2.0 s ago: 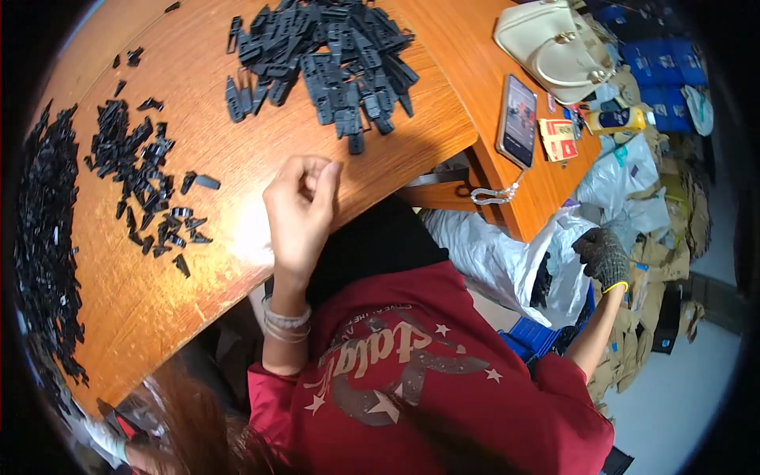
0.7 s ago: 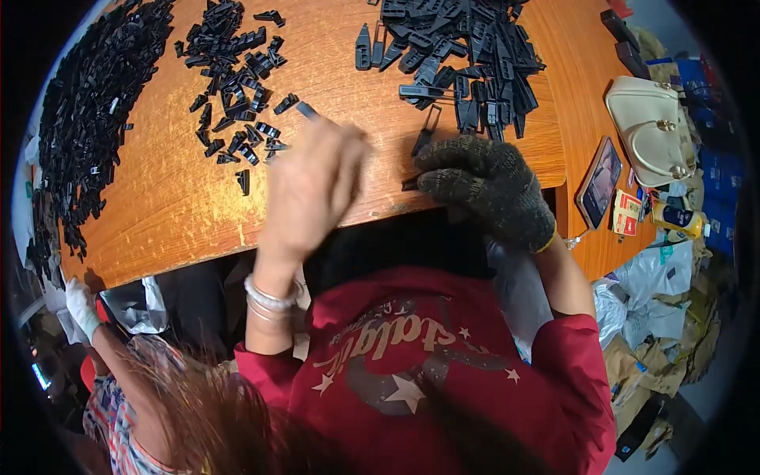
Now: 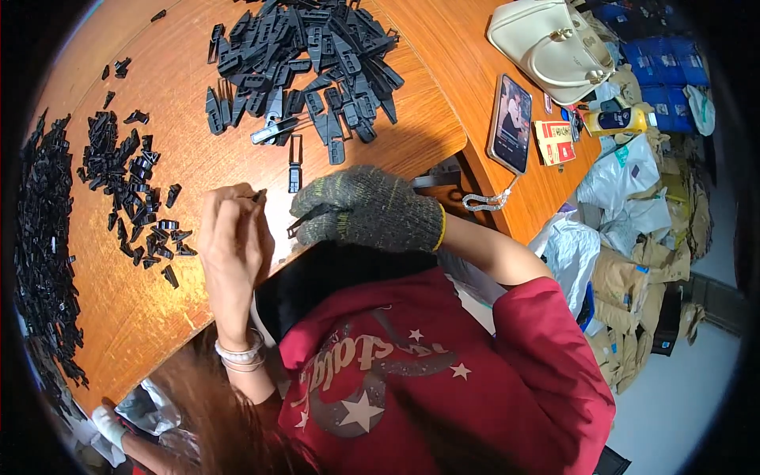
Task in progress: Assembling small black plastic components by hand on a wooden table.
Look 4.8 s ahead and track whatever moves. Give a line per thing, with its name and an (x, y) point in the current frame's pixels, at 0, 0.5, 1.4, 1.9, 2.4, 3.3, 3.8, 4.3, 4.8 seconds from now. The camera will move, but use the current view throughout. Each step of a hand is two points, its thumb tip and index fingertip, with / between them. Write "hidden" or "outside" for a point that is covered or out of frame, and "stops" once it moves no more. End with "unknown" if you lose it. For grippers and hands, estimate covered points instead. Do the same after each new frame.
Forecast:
long black plastic piece with loop: (296, 227) (307, 217) (310, 217) (300, 208) (292, 210) (280, 219) (323, 215) (345, 211) hidden
small black plastic clip: (259, 196) (266, 213) (273, 219) (278, 215) (274, 219) (262, 225) (299, 231) (326, 221) hidden
left hand: (248, 210)/(244, 207) (257, 222)/(261, 209) (273, 224)/(266, 215) (280, 221)/(270, 210) (280, 223)/(268, 213) (268, 223)/(259, 221) (278, 229)/(288, 207) (313, 210)/(317, 190) (309, 173)/(282, 170)
right hand: (325, 239)/(303, 237) (335, 229)/(308, 226) (325, 233)/(316, 207) (313, 223)/(305, 196) (318, 214)/(315, 198) (296, 226)/(276, 202) (340, 215)/(314, 191) (352, 221)/(330, 201) (577, 234)/(582, 227)

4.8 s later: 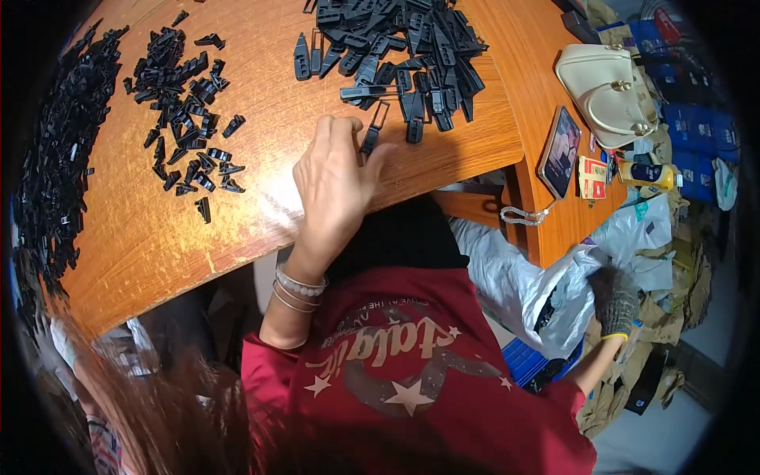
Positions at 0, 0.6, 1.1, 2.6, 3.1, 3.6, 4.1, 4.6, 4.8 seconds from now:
long black plastic piece with loop: (374, 129) (386, 150) (397, 169) hidden (354, 169) hidden hidden hidden hidden
small black plastic clip: (233, 125) (233, 125) hidden (316, 190) (323, 176) hidden hidden hidden hidden
long black plastic piece with loop: (366, 91) (366, 91) (366, 91) (366, 91) (366, 91) (366, 91) (367, 92) (387, 147) (387, 150)
left hand: (381, 145)/(357, 134) (305, 157)/(300, 146) (331, 165)/(327, 157) (326, 180)/(329, 159) (316, 183)/(315, 170) (360, 188)/(361, 180) (347, 102)/(341, 84) (377, 223)/(373, 202) (212, 210)/(195, 204)
right hand: (593, 265)/(598, 261) (415, 189)/(399, 158) (413, 184)/(401, 157) (350, 198)/(347, 177) (365, 189)/(354, 155) (382, 203)/(364, 171) (583, 276)/(593, 269) (378, 182)/(364, 149) (396, 176)/(384, 138)

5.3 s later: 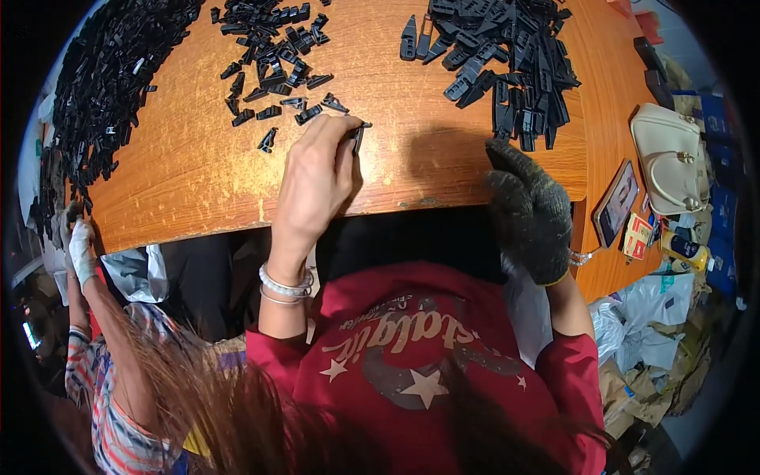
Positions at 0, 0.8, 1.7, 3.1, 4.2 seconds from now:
long black plastic piece with loop: (473, 157) (468, 165) hidden (493, 198) hidden
small black plastic clip: (359, 135) (402, 151) (416, 160) hidden hidden
long black plastic piece with loop: (463, 81) (463, 81) (463, 81) (463, 81) (435, 160)
left hand: (351, 140)/(353, 125) (393, 153)/(403, 140) (417, 176)/(415, 160) (468, 181)/(459, 162) (425, 183)/(420, 172)
right hand: (487, 189)/(487, 156) (469, 188)/(467, 157) (442, 185)/(433, 159) (491, 217)/(490, 187) (438, 195)/(442, 143)

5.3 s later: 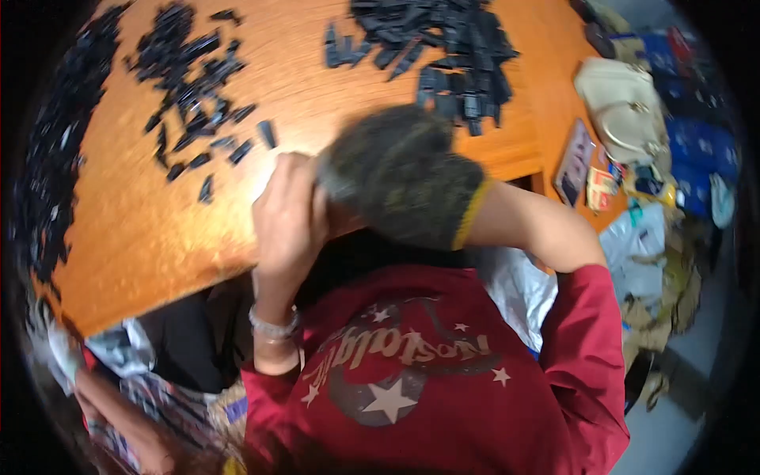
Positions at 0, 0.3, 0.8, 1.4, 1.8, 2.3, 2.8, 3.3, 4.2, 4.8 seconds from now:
long black plastic piece with loop: (425, 87) (425, 87) (425, 87) (425, 87) (423, 89) (387, 127) (402, 145) (400, 145) (395, 207) (396, 151)
small black plastic clip: (267, 133) (267, 133) (267, 133) (267, 133) (267, 133) (267, 133) (267, 133) (267, 133) (267, 133) (279, 122)
left hand: (330, 181)/(330, 163) (323, 189)/(324, 166) (312, 194)/(306, 180) (402, 177)/(393, 158) (418, 113)/(397, 112) (365, 155)/(352, 152) (380, 168)/(370, 164) (376, 167)/(367, 164) (366, 218)/(369, 201) (290, 126)/(275, 123)
right hand: (342, 213)/(333, 189) (333, 207)/(338, 193) (366, 195)/(342, 159) (446, 197)/(437, 172) (586, 286)/(593, 277) (583, 291)/(588, 289) (571, 302)/(569, 289) (586, 281)/(583, 276) (402, 228)/(389, 194) (406, 173)/(399, 147)

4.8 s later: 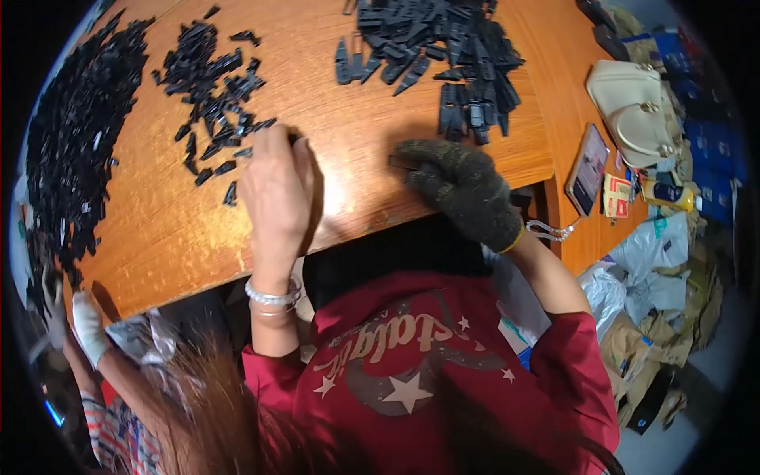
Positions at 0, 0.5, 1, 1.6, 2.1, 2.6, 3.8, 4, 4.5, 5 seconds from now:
long black plastic piece with loop: (400, 162) (401, 162) (422, 162) (396, 175) hidden hidden (430, 194) (442, 193) (580, 217) hidden
small black plastic clip: (292, 138) (367, 184) (372, 180) (375, 178) hidden hidden (400, 198) (417, 193) (560, 210) hidden
left hand: (302, 141)/(288, 139) (365, 186)/(367, 172) (367, 182)/(366, 174) (368, 187)/(364, 175) (362, 198)/(363, 174) (368, 195)/(370, 175) (388, 187)/(394, 183) (408, 190)/(399, 177) (459, 211)/(451, 206) (446, 147)/(432, 149)
right hand: (411, 183)/(404, 158) (408, 190)/(391, 170) (421, 178)/(416, 161) (406, 187)/(400, 166) (402, 192)/(415, 179) (390, 207)/(405, 190) (434, 205)/(425, 172) (447, 202)/(433, 170) (600, 229)/(594, 210) (592, 258)/(592, 263)

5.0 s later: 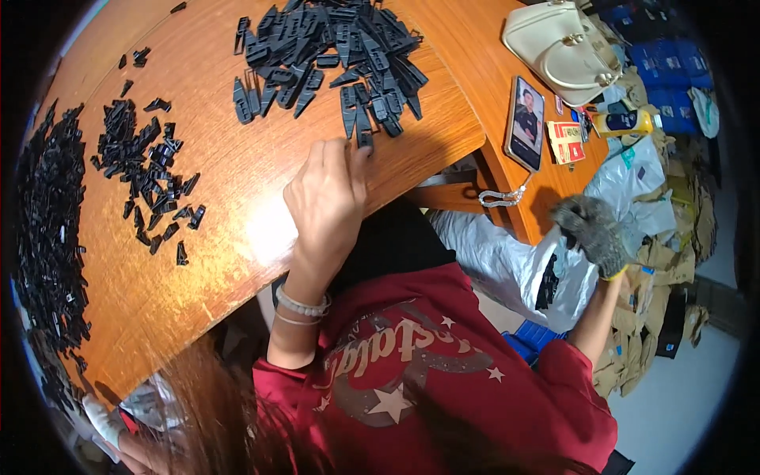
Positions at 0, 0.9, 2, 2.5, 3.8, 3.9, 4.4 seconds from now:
long black plastic piece with loop: (363, 129) (357, 150) hidden hidden (560, 159) hidden hidden
small black plastic clip: (197, 216) (198, 214) (287, 209) (286, 224) hidden hidden hidden
long black plastic piece with loop: (348, 110) (348, 110) (348, 110) (348, 110) (348, 110) (348, 110) (386, 196)
left hand: (361, 151)/(347, 156) (209, 210)/(201, 213) (289, 214)/(285, 203) (296, 212)/(292, 194) (365, 134)/(342, 137) (356, 124)/(335, 129) (343, 232)/(346, 224)
right hand: (558, 213)/(560, 217) (360, 180)/(342, 167) (326, 180)/(317, 162) (312, 231)/(314, 206) (575, 171)/(576, 153) (592, 220)/(600, 209) (393, 222)/(374, 162)

